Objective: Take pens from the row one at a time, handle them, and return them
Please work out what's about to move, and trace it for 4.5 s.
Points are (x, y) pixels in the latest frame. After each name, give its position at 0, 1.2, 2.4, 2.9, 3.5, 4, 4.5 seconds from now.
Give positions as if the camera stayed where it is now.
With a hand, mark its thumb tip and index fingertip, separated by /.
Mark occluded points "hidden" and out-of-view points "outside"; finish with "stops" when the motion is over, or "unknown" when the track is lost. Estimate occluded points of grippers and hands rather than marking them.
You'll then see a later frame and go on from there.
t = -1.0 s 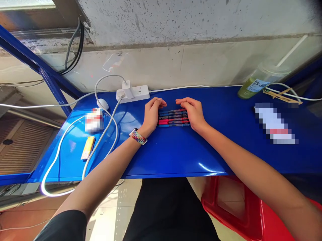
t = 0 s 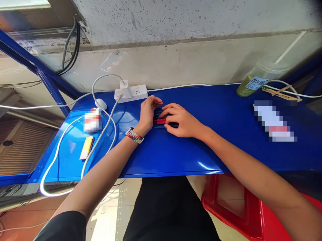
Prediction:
blue retractable pen: (171, 127) (170, 102) (167, 95) (169, 94) (169, 94) (170, 94) (170, 97)
left hand: (153, 92)/(158, 103) (164, 99)/(164, 104) (163, 98)/(158, 95) (154, 92)/(155, 103) (154, 95)/(152, 93) (154, 97)/(152, 94) (160, 101)/(160, 98)
right hand: (166, 125)/(166, 130) (180, 99)/(178, 102) (181, 95)/(182, 93) (185, 93)/(185, 92) (188, 90)/(189, 91) (190, 90)/(190, 91) (184, 93)/(185, 94)

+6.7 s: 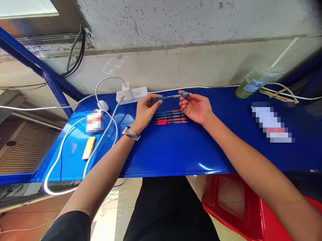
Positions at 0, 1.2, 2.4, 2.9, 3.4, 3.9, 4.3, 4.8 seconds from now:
right hand: (187, 94)/(181, 91) (188, 94)/(184, 93) (188, 92)/(185, 93) (189, 94)/(188, 92) (188, 93)/(184, 95) (191, 92)/(184, 90) (187, 91)/(183, 92) (181, 101)/(179, 101)

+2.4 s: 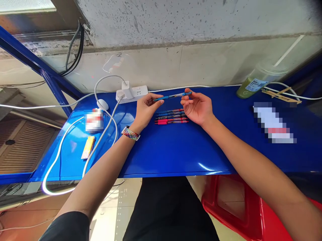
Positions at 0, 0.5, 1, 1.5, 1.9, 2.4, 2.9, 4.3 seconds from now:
blue retractable pen: (172, 96) (171, 96) (170, 96) (172, 96) (172, 96) (170, 101) (170, 109) (167, 110)
left hand: (164, 101)/(162, 98) (165, 101)/(163, 98) (164, 101)/(163, 98) (165, 101)/(162, 97) (164, 101)/(162, 98) (162, 103)/(163, 101) (162, 108)/(164, 108) (160, 98)/(164, 105)
right hand: (189, 91)/(185, 92) (190, 93)/(189, 91) (189, 92)/(185, 93) (192, 91)/(185, 89) (188, 90)/(184, 90) (182, 100)/(179, 100) (181, 106)/(178, 108) (178, 102)/(173, 105)

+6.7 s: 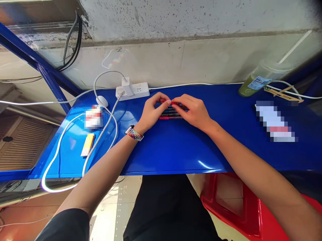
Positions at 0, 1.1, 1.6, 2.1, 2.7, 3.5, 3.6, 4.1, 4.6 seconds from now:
red retractable pen: (172, 102) (169, 97) (169, 95) (170, 95) stops
left hand: (172, 99)/(170, 103) (158, 89)/(156, 105) (159, 89)/(159, 102) (159, 90)/(159, 99) (157, 94)/(157, 92) (155, 95)/(155, 93) (155, 96)/(155, 92) (156, 96)/(156, 93) (162, 95)/(161, 96)
right hand: (173, 106)/(171, 106) (180, 96)/(180, 94) (181, 94)/(182, 92) (184, 92)/(183, 91) (190, 90)/(189, 90) (193, 86)/(193, 90) (195, 87)/(193, 90) (193, 87)/(193, 90) (183, 92)/(185, 93)

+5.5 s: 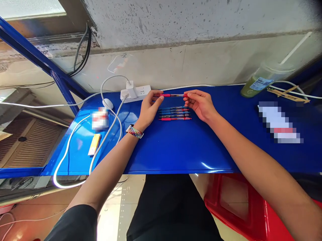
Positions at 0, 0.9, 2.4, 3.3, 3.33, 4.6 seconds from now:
left hand: (163, 97)/(163, 94) (166, 102)/(166, 98) (168, 99)/(167, 97) (169, 100)/(167, 97) (169, 100)/(167, 97) (165, 99)/(164, 95)
right hand: (184, 94)/(185, 94) (184, 92)/(186, 97) (194, 86)/(185, 89) (191, 89)/(187, 91) (192, 89)/(187, 91) (184, 93)/(183, 92)

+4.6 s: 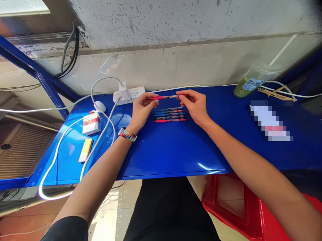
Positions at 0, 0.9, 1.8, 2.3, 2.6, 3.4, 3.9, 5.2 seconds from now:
red retractable pen: (167, 97) (168, 108) stops
red retractable pen: (170, 120) (170, 120) (170, 120) (170, 120) (170, 120) (169, 126) (170, 127) (167, 99)
left hand: (159, 101)/(158, 97) (158, 108)/(161, 107) (159, 100)/(163, 101) (158, 99)/(162, 103) (156, 97)/(160, 103) (155, 97)/(160, 104) (154, 96)/(159, 102) (157, 95)/(155, 102)
right hand: (178, 95)/(176, 94) (180, 104)/(176, 107) (175, 103)/(170, 102) (173, 105)/(170, 105) (166, 116)/(167, 122) (163, 125)/(165, 129) (166, 128)/(162, 129) (176, 99)/(177, 97)

